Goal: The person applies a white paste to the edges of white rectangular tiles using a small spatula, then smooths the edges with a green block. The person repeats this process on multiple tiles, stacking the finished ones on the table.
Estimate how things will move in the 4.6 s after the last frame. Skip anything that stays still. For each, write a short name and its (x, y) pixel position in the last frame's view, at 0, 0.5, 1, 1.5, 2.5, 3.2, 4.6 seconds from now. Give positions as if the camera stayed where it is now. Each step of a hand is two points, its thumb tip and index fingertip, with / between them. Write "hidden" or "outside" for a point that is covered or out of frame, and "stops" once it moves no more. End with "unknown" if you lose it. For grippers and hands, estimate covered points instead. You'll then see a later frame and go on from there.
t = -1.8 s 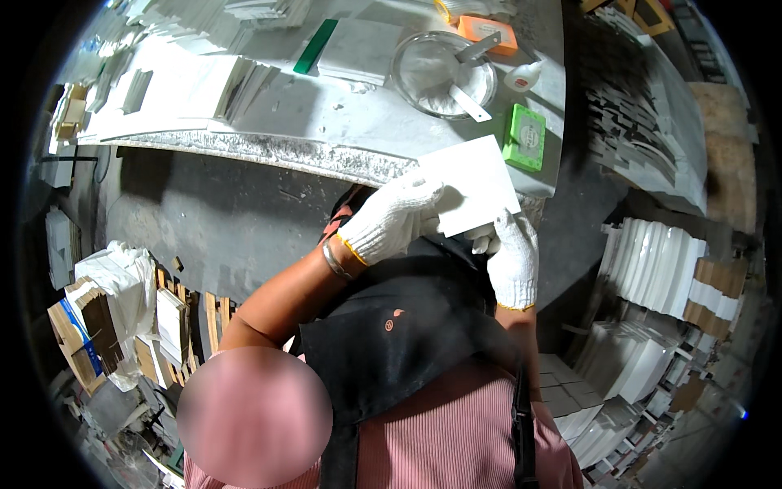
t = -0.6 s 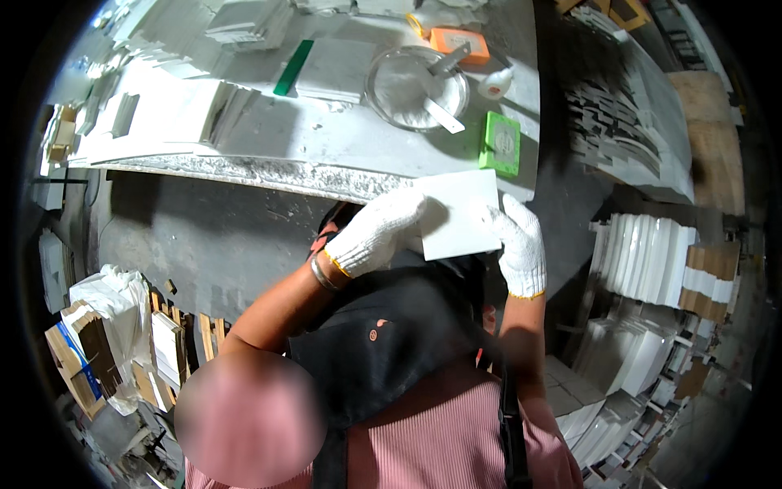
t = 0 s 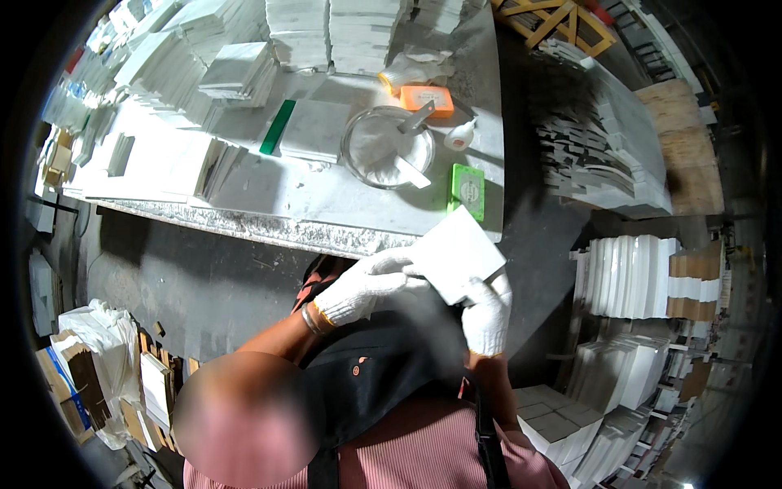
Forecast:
white rectangular tile: (456, 254) (406, 268) (403, 267) (398, 264) (363, 264) (375, 261) (356, 218)
left hand: (407, 274)/(423, 257) (382, 264)/(394, 250) (380, 261)/(387, 252) (373, 263)/(383, 245) (333, 264)/(341, 238) (339, 258)/(348, 239) (325, 212)/(339, 202)
right hand: (470, 277)/(474, 249) (429, 291)/(426, 276) (426, 292)/(424, 281) (437, 282)/(447, 272) (383, 385)/(390, 363) (404, 316)/(409, 296) (428, 183)/(430, 166)

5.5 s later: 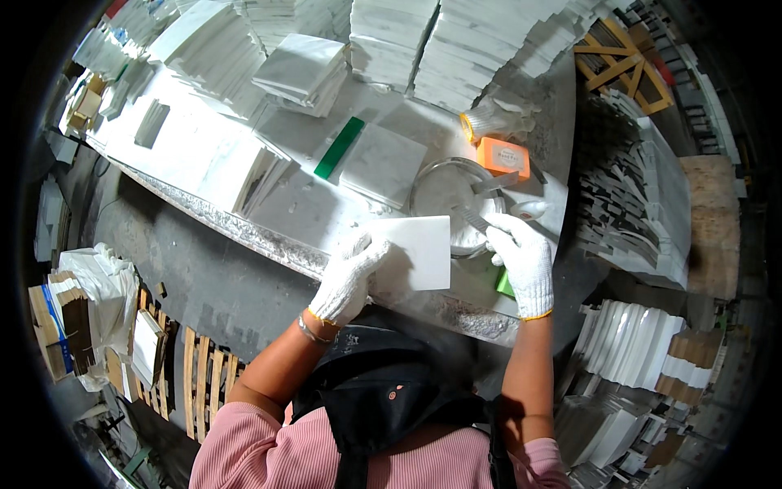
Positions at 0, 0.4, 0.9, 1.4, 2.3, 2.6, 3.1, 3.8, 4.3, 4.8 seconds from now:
small metal spatula blade: (474, 221) (471, 228) (475, 225) (479, 217) (476, 224) (482, 225) (469, 234) (479, 238) stops
small white glue bottle: (529, 210) (529, 210) (529, 210) (529, 210) (529, 210) (529, 210) (529, 210) (529, 210) (513, 237) (500, 244)
right hand: (494, 233)/(490, 219) (489, 235)/(482, 223) (500, 236)/(494, 222) (497, 227)/(494, 213) (497, 235)/(494, 220) (501, 237)/(498, 222) (495, 245)/(490, 232) (523, 219)/(543, 204) (500, 252)/(509, 223) (486, 260)/(494, 237)

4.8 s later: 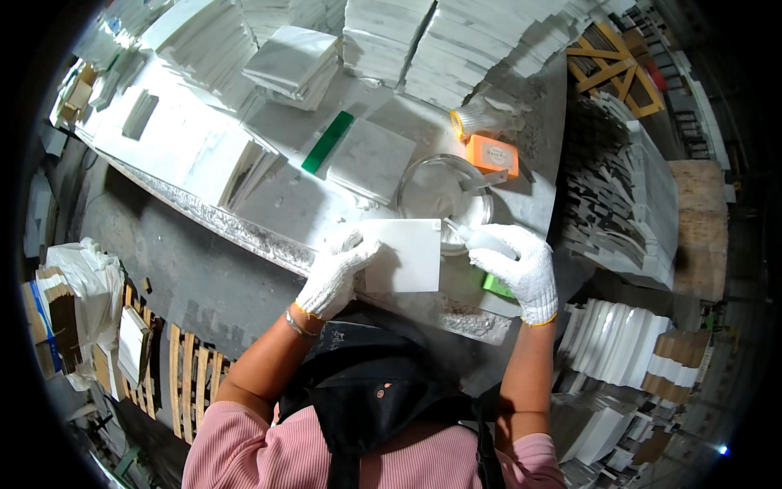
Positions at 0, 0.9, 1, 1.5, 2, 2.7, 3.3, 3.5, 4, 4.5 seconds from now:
small white glue bottle: (487, 242) (486, 241) (486, 240) (490, 241) (536, 210) (520, 205) stops
right hand: (474, 258)/(482, 235) (473, 256)/(482, 233) (473, 256)/(482, 234) (479, 256)/(485, 233) (527, 218)/(535, 205) (482, 251)/(491, 232) (482, 228)/(478, 216) (492, 230)/(487, 217) (495, 234)/(492, 218) (503, 229)/(502, 224)

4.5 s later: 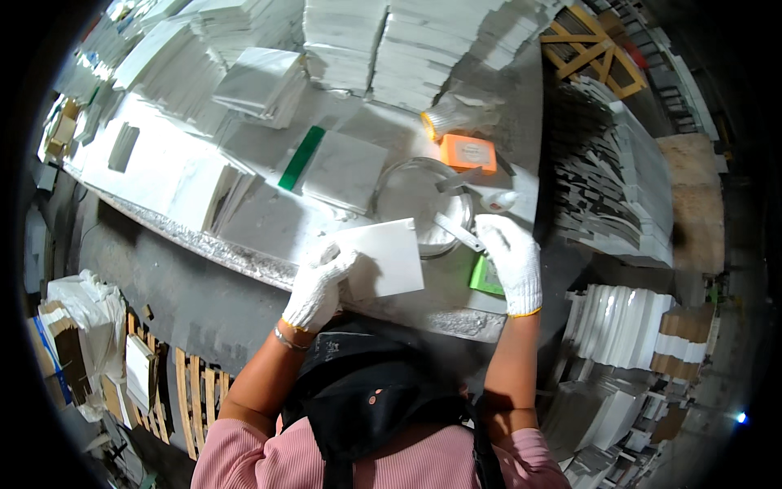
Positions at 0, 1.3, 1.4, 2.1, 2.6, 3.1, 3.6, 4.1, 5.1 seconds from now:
white rectangular tile: (381, 259) (385, 258) (384, 259) (384, 260) (383, 260) (381, 260) (371, 253) (364, 231) (374, 254)
small metal spatula blade: (459, 232) (451, 229) (451, 229) (451, 229) (451, 229) (451, 229) (455, 221) (444, 216) (475, 289)
small white glue bottle: (499, 199) (466, 237) (465, 236) (465, 237) (520, 212) (500, 202) stops
green sanding block: (486, 273) (486, 273) (486, 273) (486, 273) (486, 273) (486, 273) (486, 273) (486, 273) (455, 273)
left hand: (351, 253)/(360, 240) (353, 250)/(363, 236) (354, 251)/(363, 236) (355, 250)/(364, 238) (353, 251)/(363, 239) (352, 253)/(362, 240) (344, 239)/(355, 228) (354, 217)/(355, 211) (360, 231)/(369, 214)
right hand: (486, 227)/(486, 221) (461, 253)/(465, 228) (459, 253)/(464, 228) (458, 252)/(462, 227) (515, 219)/(523, 200) (504, 221)/(514, 198) (467, 230)/(469, 215) (457, 222)/(454, 208) (467, 278)/(473, 272)

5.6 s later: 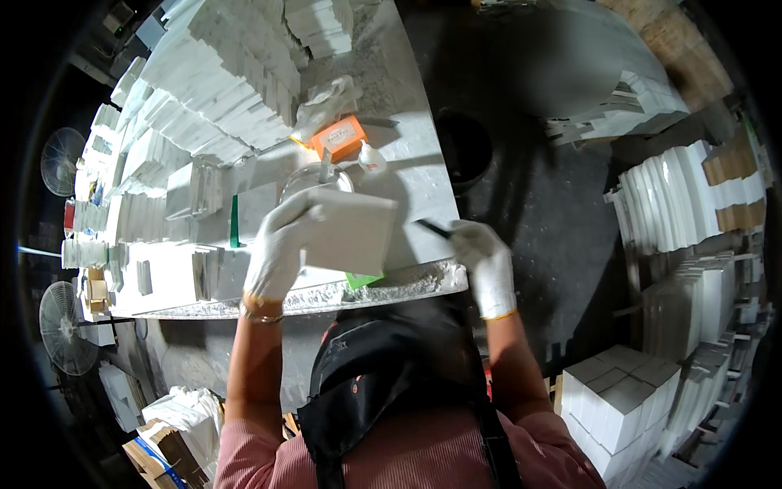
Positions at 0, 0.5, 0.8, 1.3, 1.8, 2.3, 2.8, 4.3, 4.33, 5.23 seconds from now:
white rectangular tile: (347, 232) (424, 228) (436, 225) (438, 227) (439, 225) (440, 226) (442, 225) (441, 225) (439, 225) (458, 224)
small metal spatula blade: (435, 229) (487, 232) (465, 227) (469, 228) (466, 224) (466, 229) (466, 230) (447, 198) (428, 196) (337, 223)
green sanding block: (363, 276) (363, 276) (363, 276) (363, 276) (363, 276) (317, 266) (319, 277) stops
left hand: (322, 211)/(337, 200) (444, 208)/(452, 177) (430, 260)/(424, 204) (430, 261)/(423, 204) (428, 262)/(422, 207) (377, 287)/(384, 259) (435, 263)/(425, 210) (440, 255)/(440, 240) (443, 259)/(439, 239) (460, 256)/(439, 207)
right hand: (457, 239)/(455, 232) (509, 247)/(506, 234) (490, 235)/(485, 221) (489, 250)/(483, 231) (493, 235)/(485, 219) (494, 243)/(484, 225) (487, 249)/(479, 232) (468, 251)/(463, 210) (457, 240)/(452, 200) (374, 111)/(355, 86)

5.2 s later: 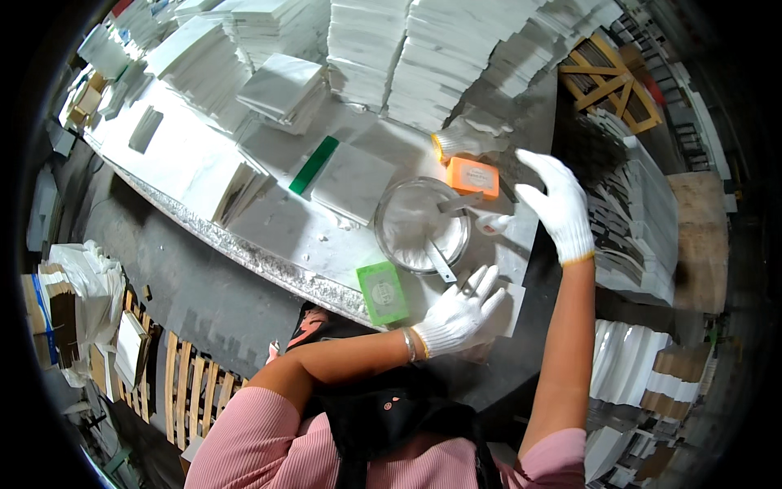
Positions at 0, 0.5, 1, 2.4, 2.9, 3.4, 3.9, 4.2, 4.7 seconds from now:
green sanding block: (382, 292) (382, 292) (382, 292) (516, 325) (517, 327) (514, 335) (515, 325) (509, 337) (514, 321)
left hand: (488, 334)/(499, 289) (492, 338)/(503, 290) (500, 323)/(500, 287) (473, 336)/(498, 299) stops
right hand: (525, 189)/(527, 156) (492, 201)/(480, 161) (365, 321)/(395, 282) (519, 328)/(530, 308) (519, 331)/(529, 311) (517, 338)/(529, 315) (513, 328)/(530, 309) (501, 341)/(530, 320) (514, 325)/(525, 306)

